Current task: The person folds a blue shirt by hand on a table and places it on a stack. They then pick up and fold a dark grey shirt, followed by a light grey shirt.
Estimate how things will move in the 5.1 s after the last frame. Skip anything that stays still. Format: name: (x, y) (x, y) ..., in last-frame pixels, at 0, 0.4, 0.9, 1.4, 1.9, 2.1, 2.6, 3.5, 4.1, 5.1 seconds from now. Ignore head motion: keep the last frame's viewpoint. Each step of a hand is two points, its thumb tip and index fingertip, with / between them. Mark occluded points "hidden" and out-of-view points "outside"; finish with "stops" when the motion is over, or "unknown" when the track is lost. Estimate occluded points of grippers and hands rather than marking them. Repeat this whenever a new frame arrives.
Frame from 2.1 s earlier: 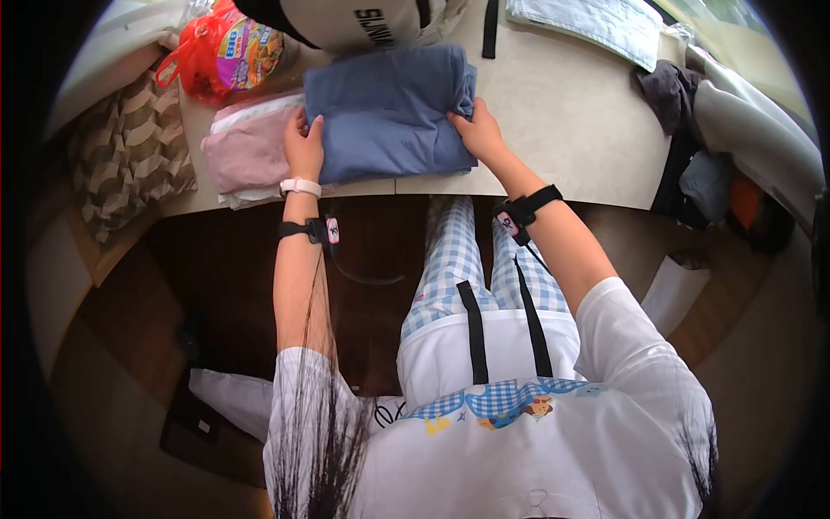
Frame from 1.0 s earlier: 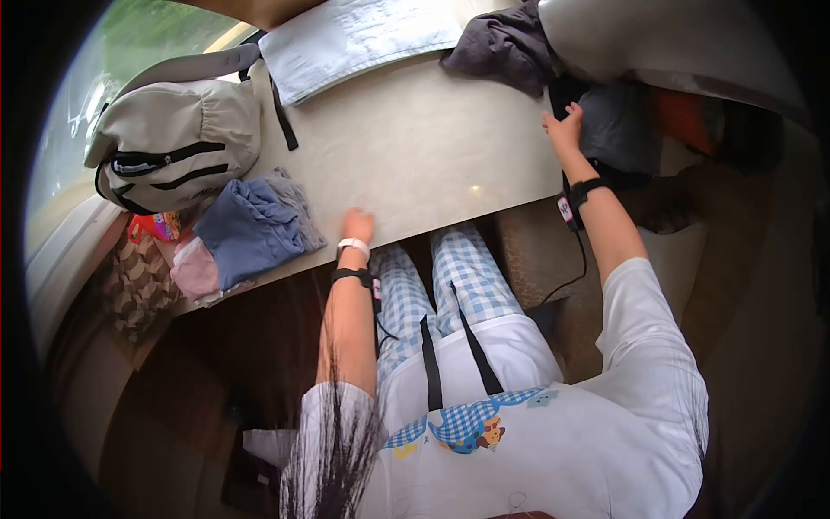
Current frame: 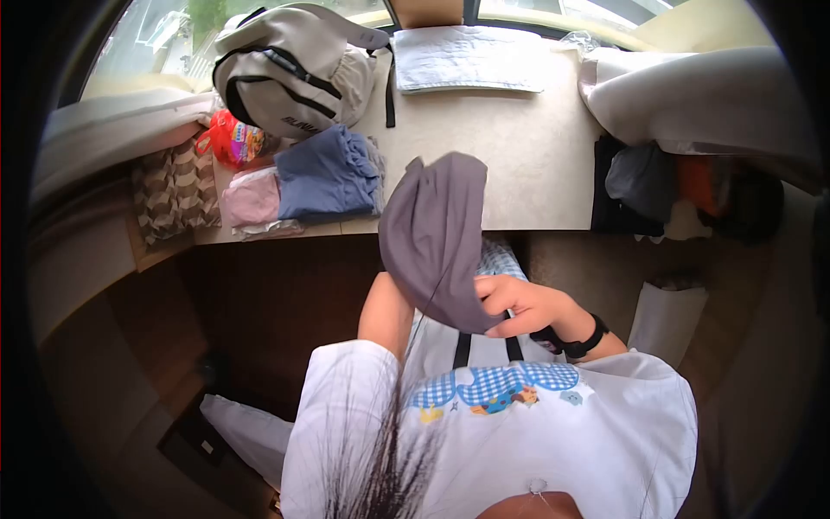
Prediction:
dark grey shirt: (436, 239) (401, 151) (403, 278) (426, 333) (451, 269) (457, 286) (449, 316) (434, 301) (441, 295) (451, 243)
left hand: (422, 179)/(451, 171) (374, 383)/(390, 312) (305, 420)/(271, 371) (340, 456)/(339, 441) (450, 458)/(382, 448) (461, 470)/(428, 455) (459, 488)/(428, 466) (407, 410)/(423, 391) (427, 407)/(432, 380) (93, 343)/(90, 330)
right hand: (494, 335)/(498, 321) (523, 270)/(451, 240) (332, 452)/(283, 315) (403, 431)/(409, 407) (447, 414)/(425, 400) (445, 438)/(427, 433) (430, 479)/(418, 458) (423, 430)/(429, 414) (458, 411)/(451, 400) (801, 332)/(808, 315)

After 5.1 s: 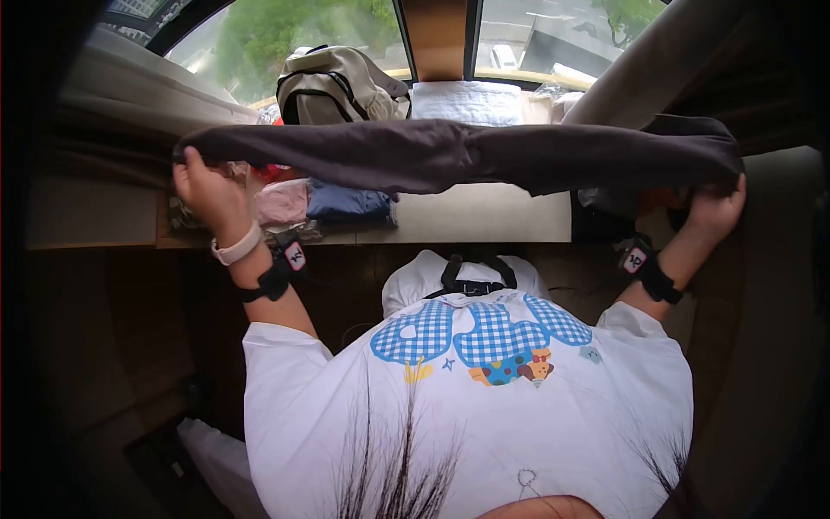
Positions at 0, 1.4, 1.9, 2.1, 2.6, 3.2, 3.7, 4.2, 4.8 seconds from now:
dark grey shirt: (456, 154) (434, 225) (430, 213) (421, 278) (431, 303) (451, 253) (474, 254) (502, 253) (482, 254)
left hand: (186, 147)/(191, 139) (419, 274)/(408, 273) (387, 242)/(420, 210) (330, 370)/(343, 354) (409, 400)/(404, 372) (431, 271)/(415, 267) (383, 286)/(396, 269) (429, 265)/(433, 255) (401, 238)/(397, 229)
right hand: (739, 182)/(730, 160) (525, 262)/(519, 270) (481, 231)/(473, 186) (474, 252)/(438, 230) (464, 262)/(434, 237) (522, 241)/(521, 236) (568, 288)/(559, 265) (598, 256)/(595, 234) (563, 271)/(554, 259)

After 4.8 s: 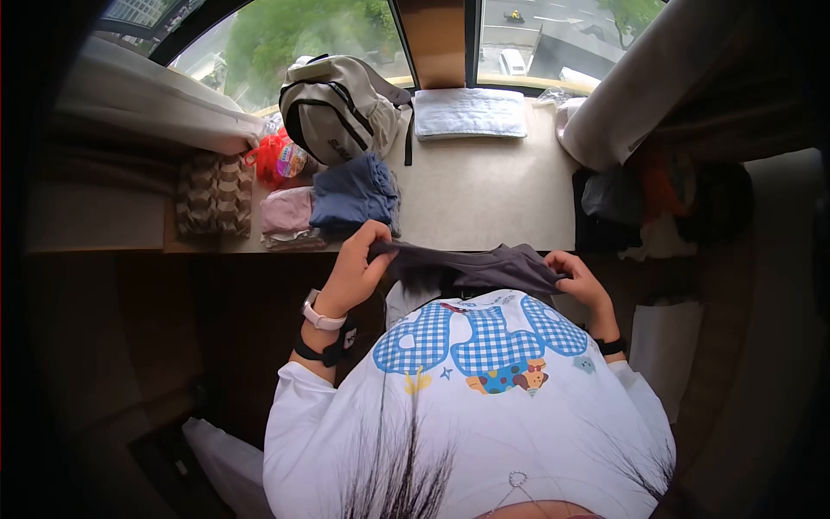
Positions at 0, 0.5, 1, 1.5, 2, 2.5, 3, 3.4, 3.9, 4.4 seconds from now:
dark grey shirt: (473, 269) (470, 231) (503, 182) (499, 194) (466, 178) (442, 191) (454, 166) (462, 195) (447, 198) (433, 199)
left hand: (391, 253)/(386, 244) (371, 199)/(370, 179) (397, 162)/(401, 121) (331, 122)/(334, 115) (346, 136)/(340, 148) (345, 133)/(380, 124) (374, 95)/(388, 80) (479, 179)/(471, 149) (422, 165)/(450, 151) (411, 155)/(435, 148)
right hand: (557, 285)/(549, 273) (570, 210)/(568, 215) (662, 133)/(644, 131) (643, 187)/(668, 176) (624, 134)/(623, 133) (558, 188)/(542, 199) (515, 92)/(496, 100) (477, 149)/(450, 166) (484, 211)/(474, 122) (461, 201)/(475, 106)

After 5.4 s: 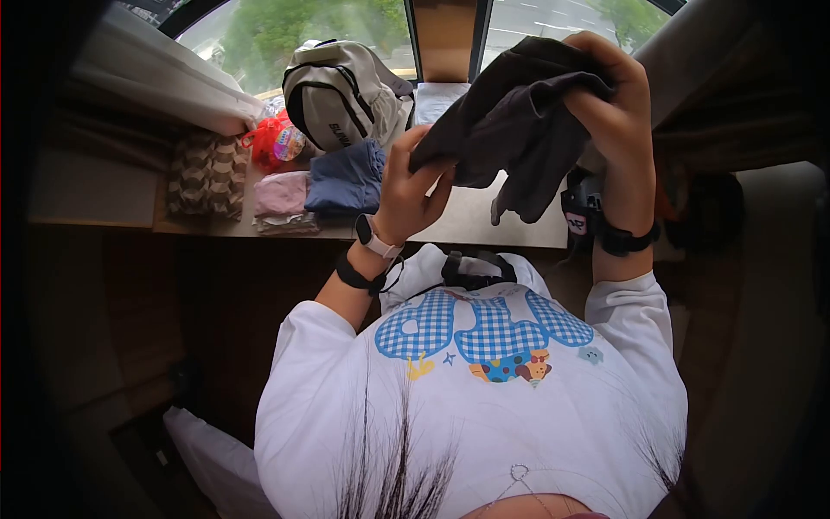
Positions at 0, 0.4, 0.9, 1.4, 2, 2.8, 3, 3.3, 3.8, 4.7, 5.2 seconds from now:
dark grey shirt: (516, 127) (520, 142) (523, 148) (523, 137) (516, 155) (530, 142) (528, 148) (515, 177) (526, 249) (528, 225) (523, 228)
left hand: (448, 172)/(450, 151) (477, 188)/(473, 168) (478, 180)/(484, 186) (460, 190)/(444, 178) (462, 202)/(473, 159) (419, 153)/(425, 135) (438, 175)/(436, 156) (423, 196)/(429, 186) (443, 241)/(456, 238) (465, 227)/(471, 217) (462, 203)/(468, 195)
right hand: (568, 87)/(552, 57) (573, 93)/(566, 70) (570, 104)/(563, 82) (580, 91)/(573, 79) (566, 113)/(552, 94) (586, 114)/(573, 94) (583, 120)/(570, 100) (587, 163)/(562, 136) (596, 253)/(575, 230) (596, 230)/(563, 204) (580, 242)/(549, 206)

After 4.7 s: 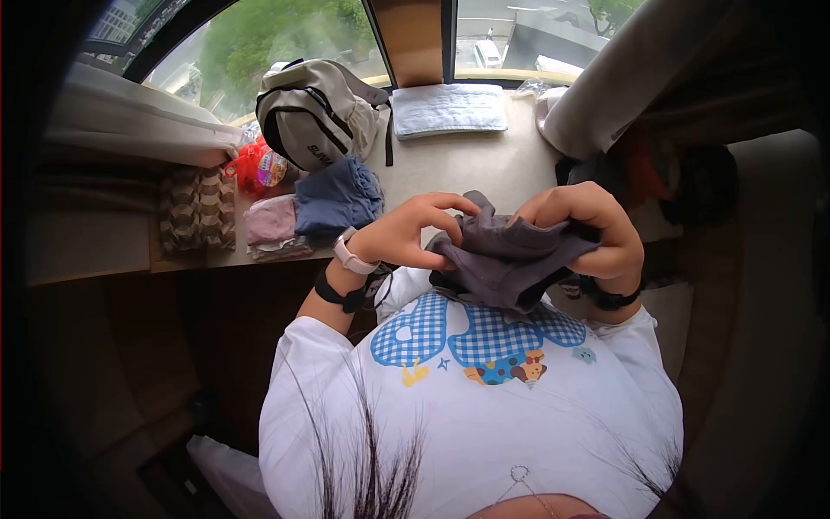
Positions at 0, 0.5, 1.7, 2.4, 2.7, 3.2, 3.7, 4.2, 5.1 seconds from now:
dark grey shirt: (508, 257) (504, 258) (499, 249) (479, 309) (470, 316) (470, 317) (464, 315) (468, 325) (513, 260)
left hand: (445, 259)/(451, 246) (440, 232)/(447, 221) (433, 283)/(439, 268) (364, 344)/(399, 316) (385, 307)/(406, 281) (385, 327)/(388, 305) (372, 311)/(384, 301) (375, 332)/(391, 308) (445, 309)/(456, 287)
right hand: (580, 263)/(541, 240) (564, 276)/(525, 245) (558, 239)/(547, 221) (475, 366)/(433, 353) (472, 362)/(431, 356) (473, 359)/(431, 353) (475, 355)/(431, 350) (471, 352)/(430, 308) (560, 224)/(518, 228)

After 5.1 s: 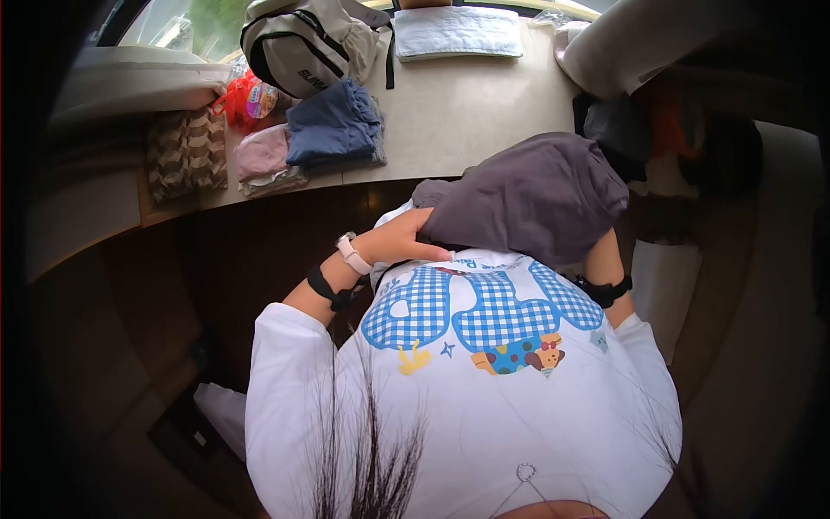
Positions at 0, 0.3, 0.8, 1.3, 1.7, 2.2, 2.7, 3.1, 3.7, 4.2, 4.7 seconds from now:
dark grey shirt: (532, 197) (487, 175) (469, 155) (510, 181) (528, 173) (488, 120) (473, 49) (487, 27) (483, 126) (461, 162) (466, 169)
left hand: (448, 250)/(462, 223) (421, 186)/(440, 167) (386, 155)/(401, 138) (409, 171)/(426, 147) (439, 161)/(462, 154) (425, 85)/(436, 69) (414, 13)/outside outside (427, 171)/(440, 151) (433, 146)/(430, 137) (447, 155)/(435, 149)
right hand: (590, 162)/(540, 160) (561, 140)/(516, 134) (544, 155)/(534, 126) (556, 252)/(545, 179) (561, 246)/(549, 170) (573, 119)/(575, 76) (563, 46)/(564, 33) (566, 12)/(570, 7) (529, 190)/(531, 184) (492, 154)/(494, 154) (494, 176)/(503, 181)

